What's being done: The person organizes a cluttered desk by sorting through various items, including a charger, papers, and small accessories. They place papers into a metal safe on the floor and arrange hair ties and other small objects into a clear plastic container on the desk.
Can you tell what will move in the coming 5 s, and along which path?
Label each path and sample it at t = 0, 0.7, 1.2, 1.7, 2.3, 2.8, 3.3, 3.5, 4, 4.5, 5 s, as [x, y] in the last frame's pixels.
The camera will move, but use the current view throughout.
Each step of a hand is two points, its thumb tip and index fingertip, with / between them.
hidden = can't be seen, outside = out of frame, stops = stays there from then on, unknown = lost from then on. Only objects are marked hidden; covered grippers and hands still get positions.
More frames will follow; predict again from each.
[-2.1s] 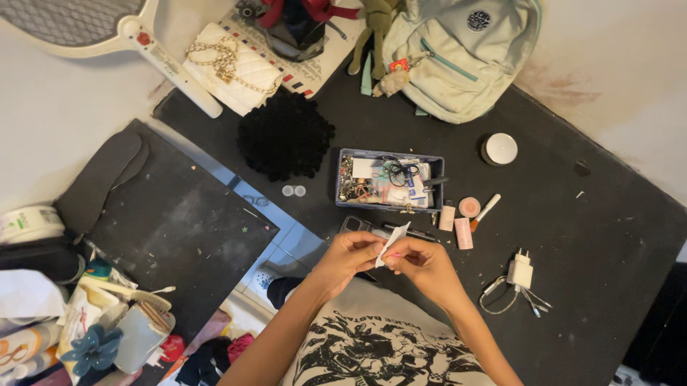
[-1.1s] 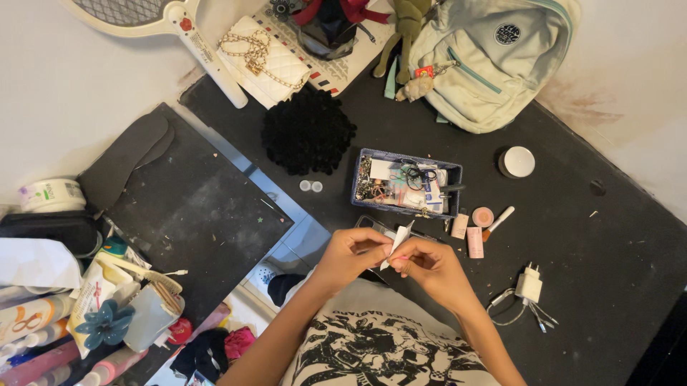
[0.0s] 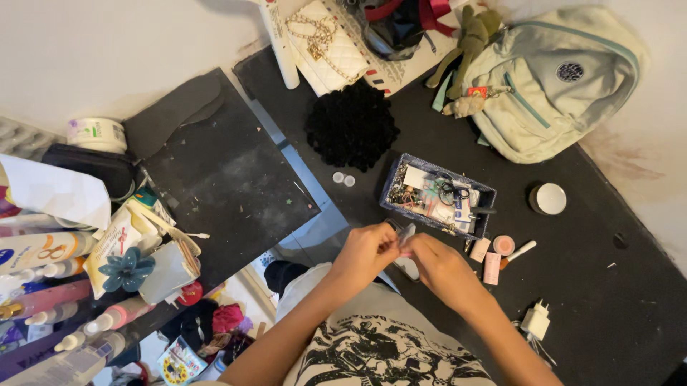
small packet of colorful hair ties: [405, 238] [412, 204] [413, 198] [425, 210] [436, 226] [431, 220] [389, 226] [393, 227] [394, 226] [311, 235] [159, 262]
left hand: [399, 248]/[393, 244] [409, 209]/[404, 205] [412, 209]/[408, 204] [422, 220]/[419, 215] [430, 224]/[425, 220] [426, 228]/[423, 222] [402, 226]/[401, 211] [396, 223]/[398, 215] [389, 221]/[381, 218] [304, 233]/[300, 227] [148, 261]/[150, 260]
right hand: [413, 258]/[408, 250] [418, 214]/[417, 209] [417, 210]/[422, 209] [429, 224]/[427, 213] [426, 250]/[436, 224] [424, 245]/[430, 224] [414, 238]/[407, 229] [413, 230]/[407, 219] [411, 217]/[407, 210] [321, 222]/[316, 216] [216, 213]/[212, 191]

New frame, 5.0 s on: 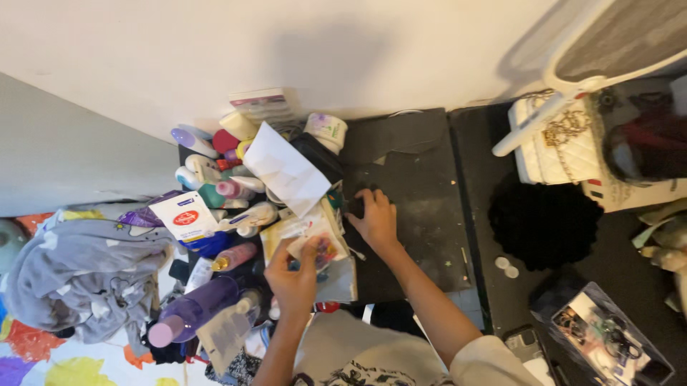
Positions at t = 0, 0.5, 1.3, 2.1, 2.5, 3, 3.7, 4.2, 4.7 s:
clear packets with pink press-on nails: hidden [366, 199] [365, 177] [356, 187] [358, 191] [359, 191] [363, 193] [362, 193] [378, 198]
left hand: [314, 241]/[313, 239] [310, 229]/[305, 223] [310, 227]/[307, 221] [310, 227]/[309, 221] [310, 227]/[310, 222] [314, 227]/[311, 222] [316, 228]/[315, 222] [314, 229]/[311, 223] [318, 224]/[314, 219]
right hand: [349, 216]/[359, 198] [377, 215]/[386, 192] [390, 198]/[381, 184] [357, 215]/[374, 170] [364, 222]/[372, 189] [363, 219]/[375, 182] [366, 211]/[380, 184] [366, 212]/[377, 189] [382, 208]/[391, 198]

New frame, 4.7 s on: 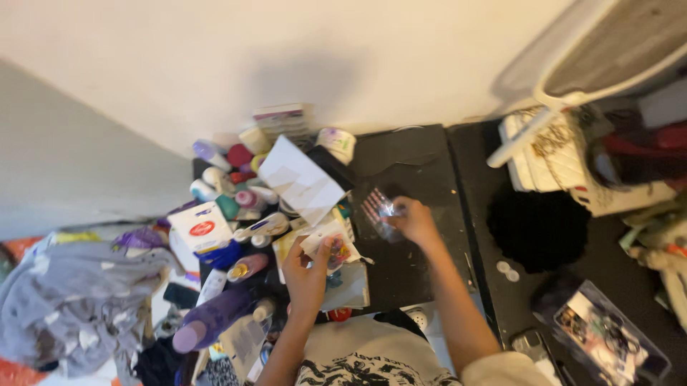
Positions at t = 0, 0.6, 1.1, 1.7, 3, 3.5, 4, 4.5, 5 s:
small packet of colorful hair ties: [332, 248] [348, 226] [359, 212] stops
clear packets with pink press-on nails: [380, 210] [491, 283] [499, 367] outside [556, 346] [592, 345] [407, 228] stops
blue plastic basket of accessories: [601, 332] [601, 332] [601, 332] [601, 332] [601, 332] [601, 332] [579, 340] [586, 334] [446, 269]
left hand: [330, 240]/[325, 235] [397, 208]/[390, 186] [524, 359]/[523, 346] [533, 375]/[527, 363] [561, 336]/[565, 324] [560, 314]/[562, 314] [542, 321]/[527, 303] [520, 318]/[519, 302] [388, 257]/[382, 254]
right hand: [385, 220]/[393, 209] [504, 301]/[510, 313] outside outside [591, 364]/[592, 360] [619, 362]/[604, 349] outside [616, 380]/[622, 383] [499, 283]/[503, 281]

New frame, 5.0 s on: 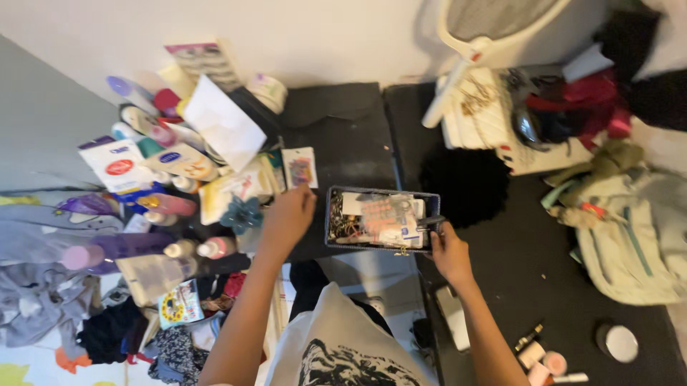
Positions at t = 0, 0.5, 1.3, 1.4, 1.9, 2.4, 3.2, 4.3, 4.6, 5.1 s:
small packet of colorful hair ties: [299, 168] [317, 177] [276, 142] [277, 151] [315, 169] [312, 186] [293, 225] stops
blue plastic basket of accessories: [383, 220] [379, 220] [350, 184] [343, 174] [335, 171] [337, 176] [336, 218] stops
left hand: [314, 196]/[310, 196] [319, 187]/[319, 159] [272, 158]/[261, 139] [274, 163]/[260, 147] [311, 182]/[295, 164] [305, 186]/[304, 159] [337, 264]/[333, 251] [212, 361]/[210, 357] [226, 330]/[221, 324] [216, 324]/[216, 318]
right hand: [434, 234]/[438, 232] [429, 219]/[434, 217] [401, 184]/[406, 185] [393, 174]/[397, 175] [387, 176]/[394, 175] [387, 183]/[393, 181] [436, 278]/[431, 275] [340, 290]/[341, 289] [342, 277]/[344, 273] [347, 236]/[349, 227]

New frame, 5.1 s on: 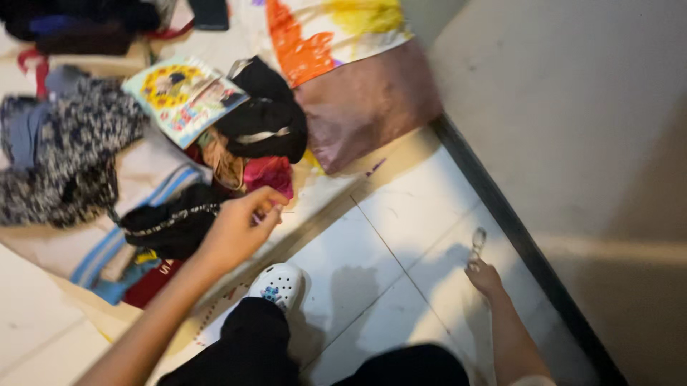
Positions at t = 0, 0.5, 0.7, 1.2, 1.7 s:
thin-framed eyeglasses: [477, 247] [450, 259] [380, 267] outside outside
left hand: [281, 213]/[286, 203] [301, 237]/[305, 229] [319, 249]/[321, 236] outside unknown
right hand: [461, 268]/[466, 259] [439, 260]/[441, 256] [391, 273]/[386, 268] outside outside

